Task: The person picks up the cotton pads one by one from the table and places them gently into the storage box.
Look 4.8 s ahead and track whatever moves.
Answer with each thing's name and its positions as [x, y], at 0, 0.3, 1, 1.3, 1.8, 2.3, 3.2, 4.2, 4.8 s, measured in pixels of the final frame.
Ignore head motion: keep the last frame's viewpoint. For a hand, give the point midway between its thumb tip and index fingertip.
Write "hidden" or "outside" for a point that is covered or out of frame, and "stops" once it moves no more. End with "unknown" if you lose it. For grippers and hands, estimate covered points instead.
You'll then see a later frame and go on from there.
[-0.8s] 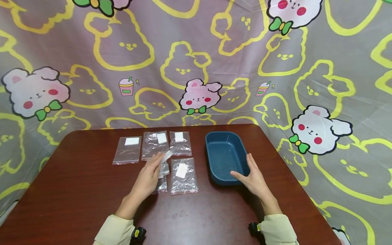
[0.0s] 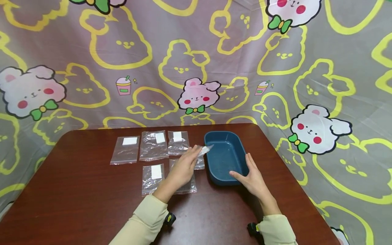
small clear bag with white cotton pad: [202, 156] [210, 161] [206, 161] [206, 159] [206, 158] [206, 155] [226, 146] [229, 165] [224, 167]
left hand: [199, 153] [211, 151] [205, 153] [206, 159] [204, 159] [203, 154] [224, 147] [232, 151] [221, 152]

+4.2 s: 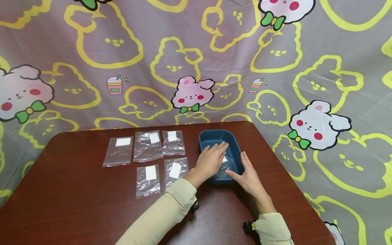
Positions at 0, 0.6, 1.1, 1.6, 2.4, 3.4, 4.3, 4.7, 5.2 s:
small clear bag with white cotton pad: [148, 180] [148, 180] [148, 180] [148, 180] [146, 182] [147, 180] [146, 175] [144, 171] [142, 166]
left hand: [227, 149] [216, 151] [186, 156] [161, 164] [150, 179] [147, 178] [143, 172] [141, 167] [140, 162]

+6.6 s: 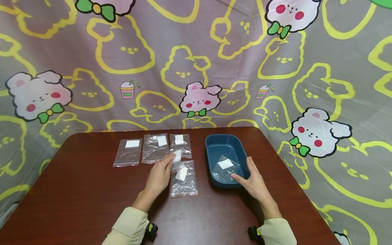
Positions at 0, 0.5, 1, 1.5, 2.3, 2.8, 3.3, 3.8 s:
small clear bag with white cotton pad: [176, 161] [204, 158] [223, 157] [228, 159] [225, 170] stops
left hand: [174, 158] [202, 155] [221, 155] [227, 156] [225, 159] [216, 158] [197, 163] [184, 171]

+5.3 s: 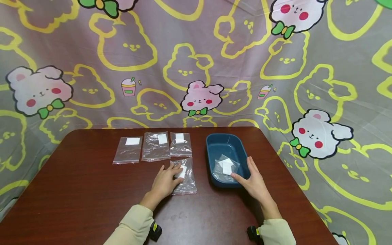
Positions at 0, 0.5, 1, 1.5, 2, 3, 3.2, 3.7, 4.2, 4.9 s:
larger clear bag with white cotton pad: [184, 176] [184, 176] [184, 177] [184, 174] [186, 168] [187, 152] [187, 152] [196, 153] [214, 157] [231, 157]
left hand: [183, 174] [183, 175] [183, 175] [183, 173] [183, 164] [184, 149] [184, 149] [194, 151] [212, 153] [229, 153]

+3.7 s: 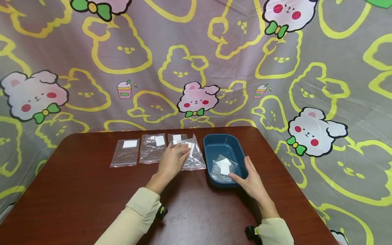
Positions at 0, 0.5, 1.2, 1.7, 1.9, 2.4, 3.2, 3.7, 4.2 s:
larger clear bag with white cotton pad: [192, 154] [211, 157] [227, 157] [230, 158] [230, 158] [227, 165] [222, 165] stops
left hand: [190, 152] [209, 153] [226, 153] [229, 154] [229, 154] [228, 153] [213, 155] [193, 154] [155, 153]

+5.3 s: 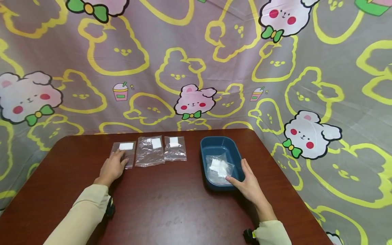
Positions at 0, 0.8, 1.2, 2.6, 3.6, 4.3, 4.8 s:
flat clear bag with white cotton pad: [123, 154] [124, 154] [125, 155] [123, 150] [118, 138] [118, 137] [124, 139]
left hand: [125, 155] [124, 156] [124, 158] [117, 148] [111, 132] [109, 130] [115, 132]

